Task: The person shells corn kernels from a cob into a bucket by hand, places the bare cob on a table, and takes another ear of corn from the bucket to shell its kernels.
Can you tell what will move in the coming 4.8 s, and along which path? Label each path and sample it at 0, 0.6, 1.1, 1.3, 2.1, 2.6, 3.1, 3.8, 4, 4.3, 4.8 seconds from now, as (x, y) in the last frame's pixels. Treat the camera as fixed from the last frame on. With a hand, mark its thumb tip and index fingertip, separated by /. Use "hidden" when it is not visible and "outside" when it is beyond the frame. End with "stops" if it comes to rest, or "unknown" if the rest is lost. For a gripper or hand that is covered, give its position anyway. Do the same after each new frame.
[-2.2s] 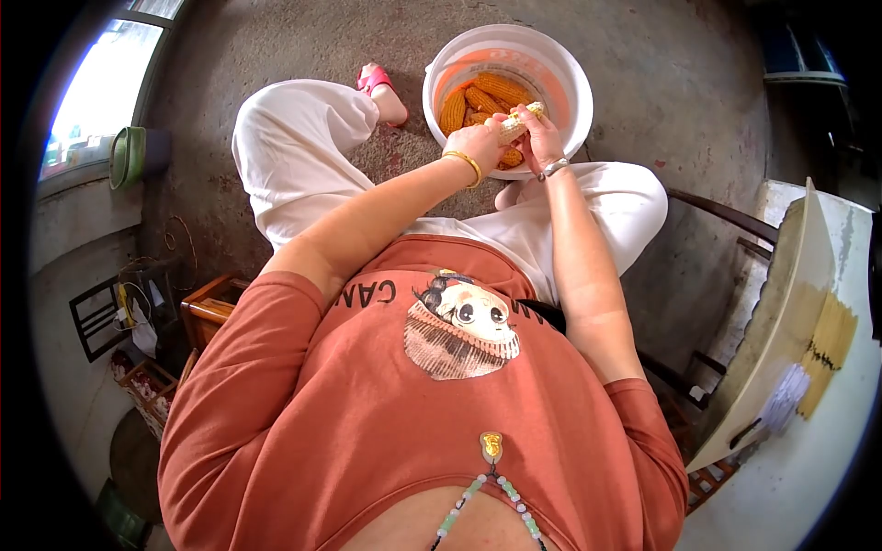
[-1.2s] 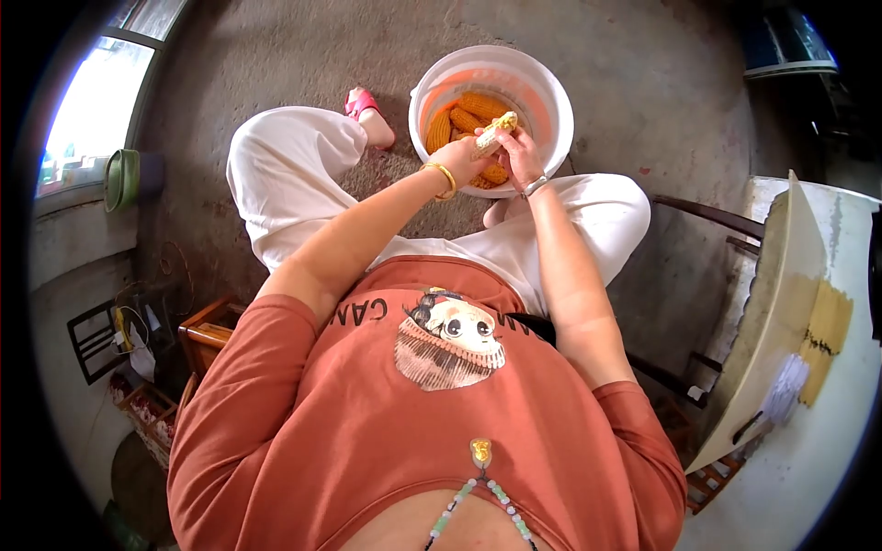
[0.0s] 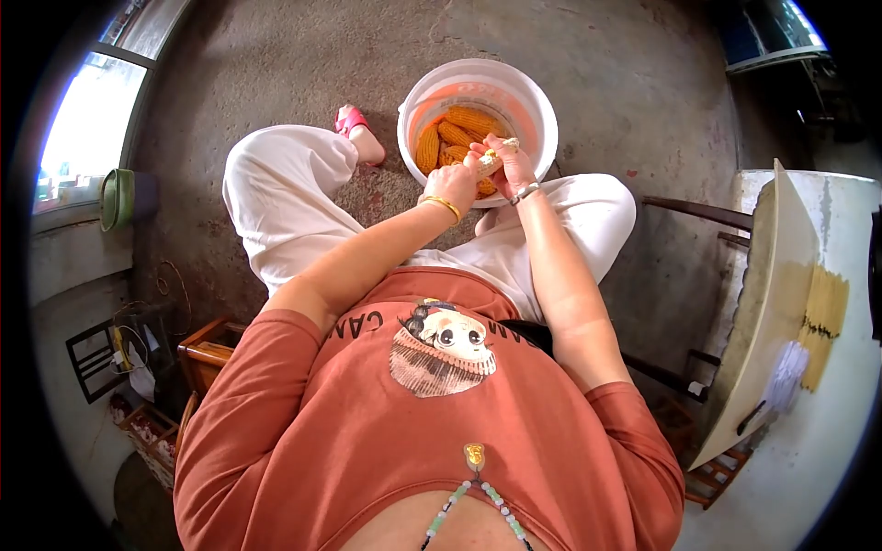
mostly shelled pale corn cob: (492, 156) (485, 146) (471, 129) (461, 133) (469, 135) (492, 141) (498, 138) (486, 142) (485, 143) (493, 147) (496, 148)
left hand: (476, 183)/(466, 166) (477, 181)/(476, 169) (466, 158)/(457, 138) (459, 163)/(461, 143) (454, 167)/(452, 150) (464, 179)/(465, 147) (466, 183)/(462, 147) (467, 181)/(466, 157) (463, 181)/(462, 158) (470, 180)/(464, 163) (469, 176)/(465, 165)
right hand: (492, 137)/(487, 138) (484, 144)/(478, 133) (467, 121)/(468, 126) (467, 128)/(468, 124) (504, 120)/(491, 132) (477, 131)/(475, 132) (476, 135)/(471, 135) (478, 146)/(475, 130) (477, 142)/(473, 132) (480, 130)/(476, 135) (493, 129)/(495, 131)

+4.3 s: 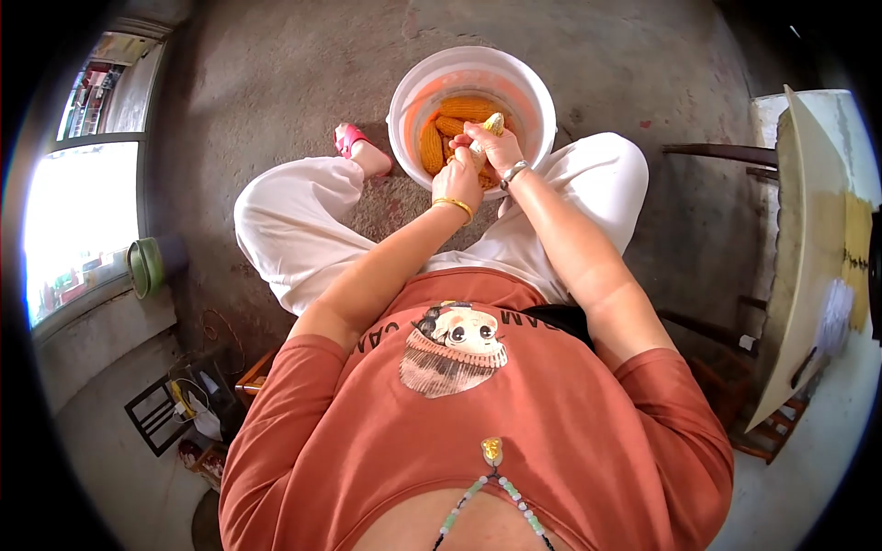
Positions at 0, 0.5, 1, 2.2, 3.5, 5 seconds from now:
mostly shelled pale corn cob: (482, 141) (485, 141) (485, 150) (598, 80) (815, 255) (815, 255)
left hand: (472, 175)/(463, 160) (471, 172)/(465, 162) (473, 173)/(470, 158) (451, 159)/(450, 157) (438, 169)/(438, 163) (403, 139)/(401, 139)
right hand: (468, 124)/(467, 129) (482, 119)/(485, 120) (478, 125)/(477, 142) (606, 98)/(598, 91) (665, 82)/(660, 74) (467, 150)/(479, 144)

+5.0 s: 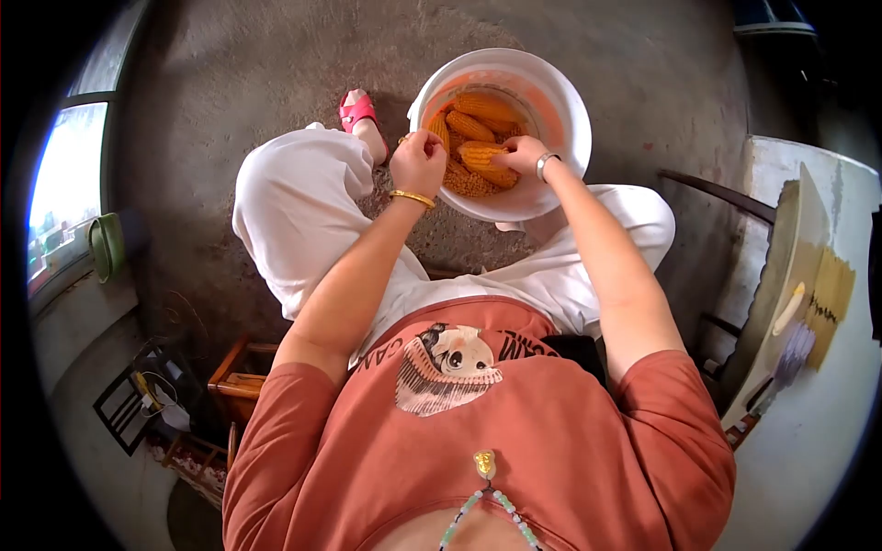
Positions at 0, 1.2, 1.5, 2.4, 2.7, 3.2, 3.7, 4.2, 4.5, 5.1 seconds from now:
full yellow ear of corn: (487, 156) (485, 186) stops
left hand: (438, 144)/(435, 144) (494, 218)/(476, 197) (494, 216)/(476, 197) stops
right hand: (494, 160)/(503, 154) (516, 166)/(501, 175) (511, 158)/(502, 171) (516, 154)/(501, 162) (511, 168)/(494, 173) (512, 158)/(499, 163) (508, 161)/(493, 164) (507, 171)/(496, 176) (508, 163)/(496, 172) (507, 160)/(497, 172)

